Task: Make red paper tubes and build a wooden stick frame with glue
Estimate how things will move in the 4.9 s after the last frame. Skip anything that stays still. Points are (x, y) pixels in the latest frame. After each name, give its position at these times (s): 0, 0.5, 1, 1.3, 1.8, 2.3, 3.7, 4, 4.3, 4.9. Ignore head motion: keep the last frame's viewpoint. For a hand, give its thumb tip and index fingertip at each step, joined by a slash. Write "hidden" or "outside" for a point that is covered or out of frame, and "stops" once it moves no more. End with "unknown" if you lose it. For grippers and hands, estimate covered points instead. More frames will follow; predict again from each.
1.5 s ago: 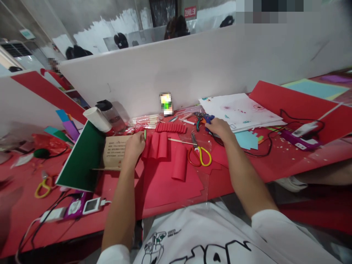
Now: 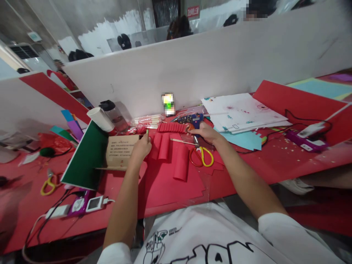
row of joined red paper tubes: (157, 146) (164, 149) (166, 148) (165, 147) (169, 140) (170, 141) hidden hidden (167, 136) (165, 137)
blue hot glue gun: (193, 120) (188, 125) (188, 123) (189, 123) (189, 119) (188, 120) stops
left hand: (150, 139)/(149, 135) (161, 140)/(156, 139) (164, 139)/(160, 141) (161, 134)/(158, 135) (169, 137)/(166, 131) (168, 135)/(161, 131) unknown
right hand: (186, 132)/(188, 132) (183, 136)/(183, 133) (182, 135)/(183, 132) (182, 134)/(183, 131) (180, 130)/(180, 128) (180, 131)/(180, 129) (178, 130)/(180, 129) stops

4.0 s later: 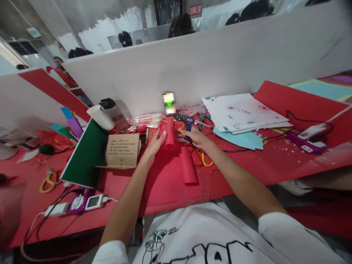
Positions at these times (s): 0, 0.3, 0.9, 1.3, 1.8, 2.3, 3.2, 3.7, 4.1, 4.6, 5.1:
right hand: (177, 130)/(179, 129) (177, 131)/(178, 130) (177, 130)/(179, 129) (181, 127)/(185, 127) (185, 123)/(188, 128) (186, 123)/(190, 129) (183, 126)/(188, 132) (183, 125)/(187, 132) (184, 124)/(188, 130) (184, 125)/(189, 131) (181, 128)/(184, 132)

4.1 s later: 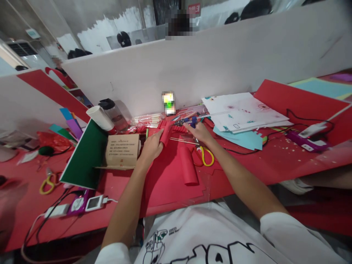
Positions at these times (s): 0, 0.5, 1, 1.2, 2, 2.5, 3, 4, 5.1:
blue hot glue gun: (189, 122) (189, 122) (186, 124) (186, 125) (183, 129) (187, 124) (188, 123) (198, 118) (204, 119)
right hand: (184, 124)/(188, 130) (184, 125)/(189, 131) (181, 128)/(184, 132) (180, 129)/(183, 132) (179, 133)/(184, 137) (182, 127)/(186, 132) (183, 125)/(188, 130) (195, 134)/(196, 131) (198, 126)/(200, 125)

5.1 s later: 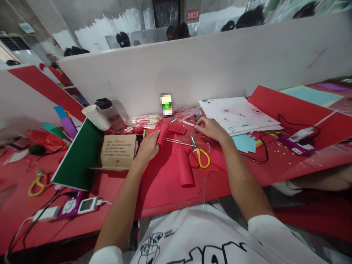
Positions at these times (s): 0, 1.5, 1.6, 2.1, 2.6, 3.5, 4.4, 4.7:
row of joined red paper tubes: (162, 134) (163, 140) (163, 141) (163, 144) (164, 143) (163, 142) (165, 135) (166, 133)
single red paper tube: (184, 167) (178, 144) (178, 144) (182, 147) (181, 145) (180, 143) (186, 135) (187, 131)
left hand: (155, 144)/(160, 131) (160, 148)/(168, 136) (160, 149)/(168, 136) (167, 152)/(168, 137) (159, 141)/(160, 134) (159, 139)/(157, 132) (165, 139)/(155, 122) (171, 148)/(162, 126)
right hand: (195, 128)/(197, 127) (178, 129)/(180, 135) (178, 130)/(180, 135) (179, 132)/(183, 136) (180, 131)/(183, 136) (180, 139)/(179, 129) (178, 135)/(175, 126) (174, 141)/(175, 131)

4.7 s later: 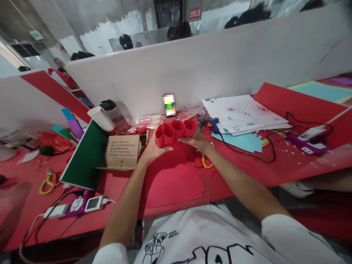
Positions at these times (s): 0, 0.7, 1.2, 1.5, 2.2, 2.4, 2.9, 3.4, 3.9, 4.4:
single red paper tube: (190, 131) (187, 138) (186, 138) (188, 138) (187, 139) (186, 138) (186, 137) (187, 136) (187, 137) (183, 134)
left hand: (174, 148)/(165, 126) (172, 138)/(164, 125) (173, 138)/(165, 127) (170, 137)/(169, 129) (169, 135)/(171, 131) (173, 136)/(173, 128) (176, 137)/(155, 120) (177, 139)/(159, 121) (175, 137)/(164, 122) (182, 145)/(173, 124)
right hand: (177, 140)/(178, 131) (175, 134)/(180, 118) (174, 137)/(177, 119) (176, 134)/(178, 123) (176, 133)/(178, 125) (174, 134)/(177, 121) (175, 132)/(179, 118) (176, 131)/(182, 118) (177, 130)/(180, 119) (172, 137)/(179, 116)

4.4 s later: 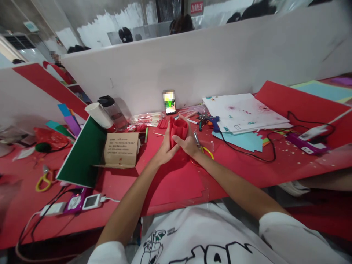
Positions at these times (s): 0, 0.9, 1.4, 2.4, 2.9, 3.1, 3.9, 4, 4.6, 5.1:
row of joined red paper tubes: (175, 131) (166, 135) (161, 142) (164, 145) (164, 147) (165, 148) (167, 151) stops
single red paper tube: (183, 132) (181, 137) (178, 141) (181, 141) (182, 140) (183, 140) (184, 141) (184, 141) (184, 144) (184, 144)
left hand: (182, 143)/(173, 122) (171, 134)/(155, 117) (160, 135)/(149, 124) (158, 136)/(158, 132) (156, 138)/(156, 135) (158, 139)/(155, 136) (157, 135)/(155, 142) (157, 135)/(154, 141) (158, 135)/(157, 138) (156, 134)/(157, 139)
right hand: (172, 135)/(179, 113) (175, 128)/(181, 115) (174, 135)/(178, 117) (165, 157)/(162, 136) (165, 154)/(164, 137) (166, 154)/(164, 138) (171, 157)/(165, 142) (172, 157)/(165, 142) (173, 122)/(173, 112) (174, 112)/(175, 104)

